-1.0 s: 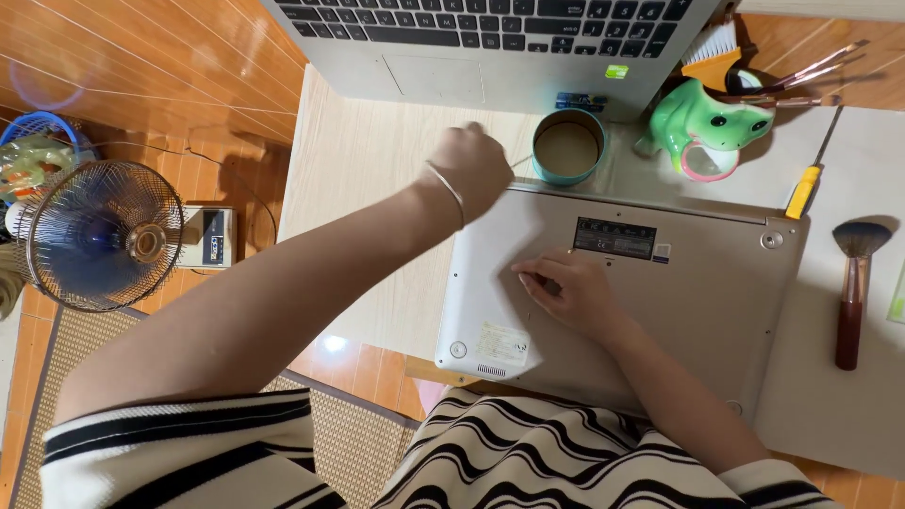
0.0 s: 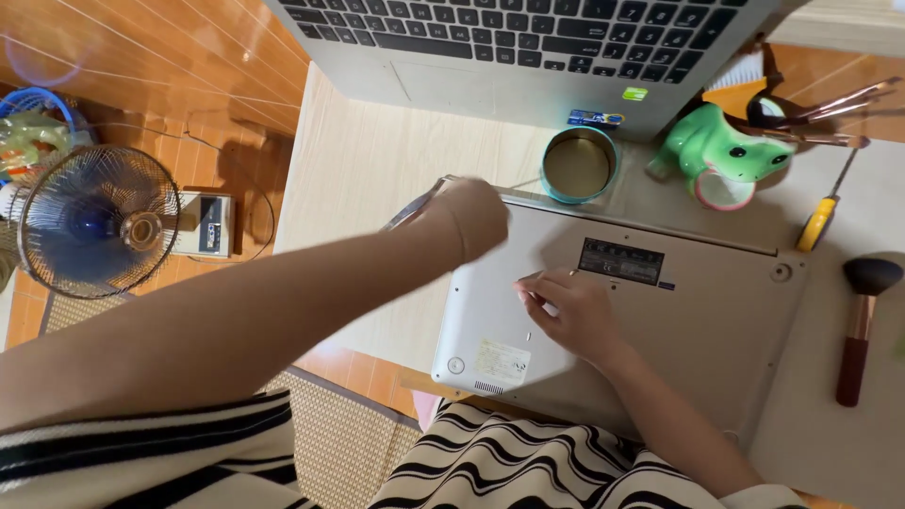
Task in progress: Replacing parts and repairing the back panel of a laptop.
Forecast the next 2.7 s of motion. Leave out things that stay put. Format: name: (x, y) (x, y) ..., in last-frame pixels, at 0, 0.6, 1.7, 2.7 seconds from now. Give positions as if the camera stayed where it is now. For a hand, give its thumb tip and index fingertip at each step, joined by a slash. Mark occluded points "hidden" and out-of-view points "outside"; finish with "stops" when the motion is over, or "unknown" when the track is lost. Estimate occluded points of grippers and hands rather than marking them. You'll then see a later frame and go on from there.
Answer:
red and yellow screwdriver: (515, 187) (454, 192) (394, 301) (517, 507)
round teal tin of screws: (580, 165) (580, 165) (577, 175) (674, 437)
left hand: (470, 233)/(470, 230) (448, 189)/(443, 195) (404, 318)/(396, 287) outside/(487, 501)
right hand: (524, 296)/(518, 287) (523, 296)/(519, 288) (546, 199)/(641, 129) (612, 460)/(737, 441)

